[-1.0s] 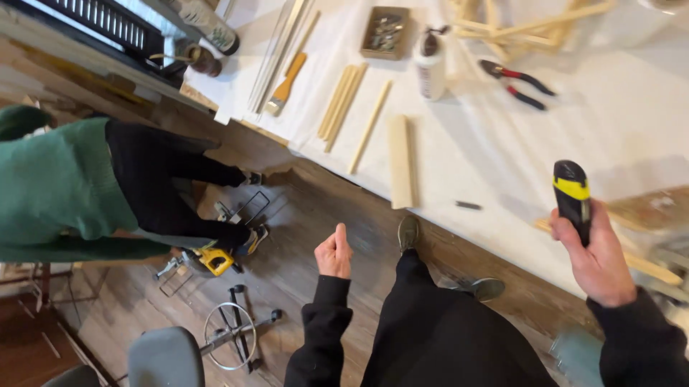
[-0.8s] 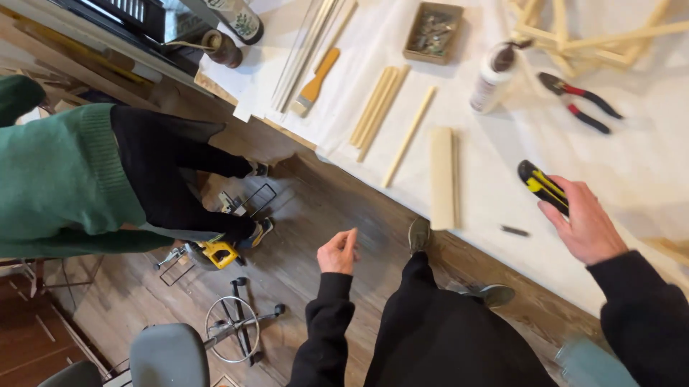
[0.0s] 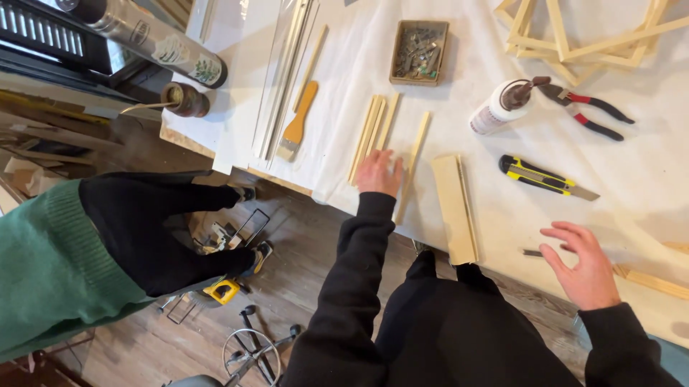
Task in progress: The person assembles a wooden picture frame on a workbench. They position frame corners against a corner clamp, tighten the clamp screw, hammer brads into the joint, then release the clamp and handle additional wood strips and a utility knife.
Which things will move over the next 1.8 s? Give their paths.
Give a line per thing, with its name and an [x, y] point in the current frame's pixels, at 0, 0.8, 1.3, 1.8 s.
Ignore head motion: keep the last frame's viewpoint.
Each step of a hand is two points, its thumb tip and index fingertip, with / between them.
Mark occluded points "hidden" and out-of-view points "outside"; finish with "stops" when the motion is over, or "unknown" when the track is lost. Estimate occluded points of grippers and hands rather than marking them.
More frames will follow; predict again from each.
pair of thin wood strips: [382, 134] [382, 129] [383, 129] [402, 149]
left hand: [399, 163]/[394, 155] [382, 152]/[380, 148] [384, 143]/[378, 130] [413, 171]/[405, 156]
right hand: [542, 249]/[544, 231] [530, 253]/[528, 239] [529, 256]/[524, 242] [510, 255]/[507, 235]

